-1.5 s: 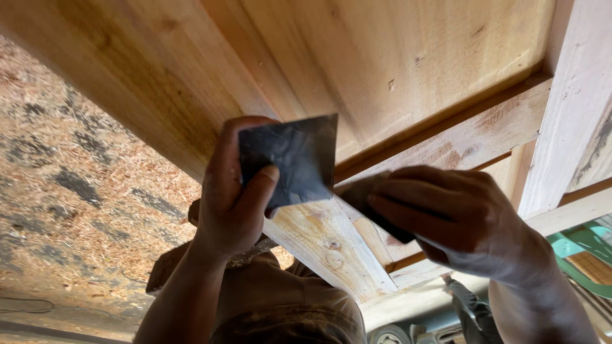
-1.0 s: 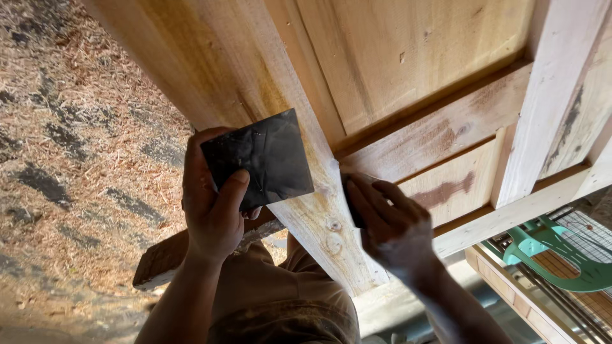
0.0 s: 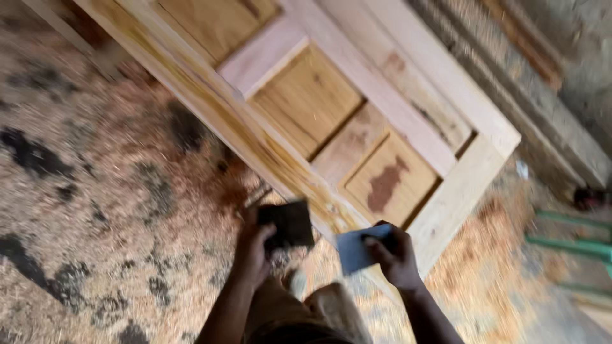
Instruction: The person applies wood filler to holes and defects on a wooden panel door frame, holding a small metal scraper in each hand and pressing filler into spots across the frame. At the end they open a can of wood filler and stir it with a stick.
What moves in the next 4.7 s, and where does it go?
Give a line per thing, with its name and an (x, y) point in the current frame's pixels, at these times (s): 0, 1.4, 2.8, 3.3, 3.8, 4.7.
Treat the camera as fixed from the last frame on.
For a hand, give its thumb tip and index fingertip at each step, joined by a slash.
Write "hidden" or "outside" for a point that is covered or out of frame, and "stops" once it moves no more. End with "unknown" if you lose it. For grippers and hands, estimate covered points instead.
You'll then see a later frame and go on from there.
square metal scraper: (286, 225) (79, 337) (93, 71) outside outside outside
square metal scraper: (363, 248) (167, 299) (101, 58) outside outside outside
left hand: (272, 227)/(268, 205) (54, 339)/(71, 308) (84, 93)/(84, 58) outside outside outside
right hand: (365, 237)/(362, 236) (158, 289)/(172, 273) (94, 37)/(97, 45) outside outside outside

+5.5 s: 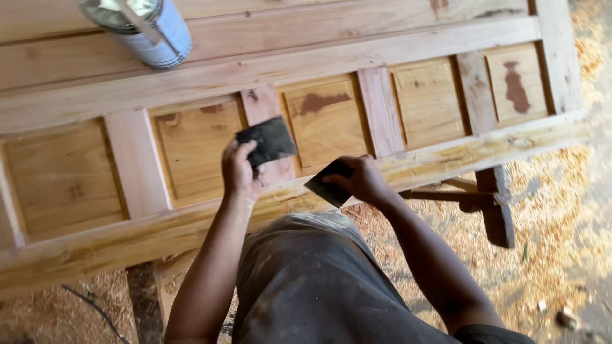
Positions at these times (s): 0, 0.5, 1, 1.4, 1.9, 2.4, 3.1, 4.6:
square metal scraper: (266, 141) (277, 179) (241, 169) (229, 165) (284, 163) (310, 180) (297, 174) (259, 208)
square metal scraper: (331, 183) (378, 203) (256, 146) (231, 145) (272, 197) (380, 157) (413, 202) (342, 189)
left hand: (253, 141)/(254, 136) (268, 173)/(270, 169) (225, 166)/(235, 170) (229, 169)/(227, 173) (278, 160)/(285, 167) (315, 173)/(321, 181) (293, 171)/(298, 170) (249, 204)/(246, 198)
right hand: (327, 168)/(331, 161) (384, 183)/(379, 189) (274, 145)/(274, 140) (275, 151)/(273, 149) (300, 195)/(299, 189) (358, 151)/(363, 153) (405, 190)/(407, 188) (347, 176)/(351, 166)

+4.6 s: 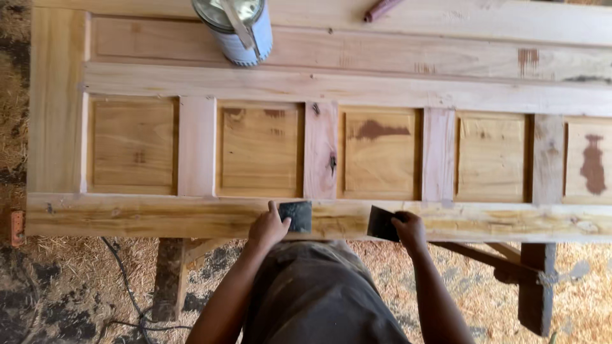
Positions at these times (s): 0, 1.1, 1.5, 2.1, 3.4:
square metal scraper: (384, 224) (358, 188) (345, 172) stops
round metal can lid: (228, 7) (228, 7) (228, 7) (228, 7) outside
flat stirring stick: (237, 22) outside outside outside outside
left hand: (289, 210)/(288, 204) (207, 3)/(212, 5) outside outside (286, 188)/(282, 169)
right hand: (389, 210)/(396, 201) outside outside outside outside

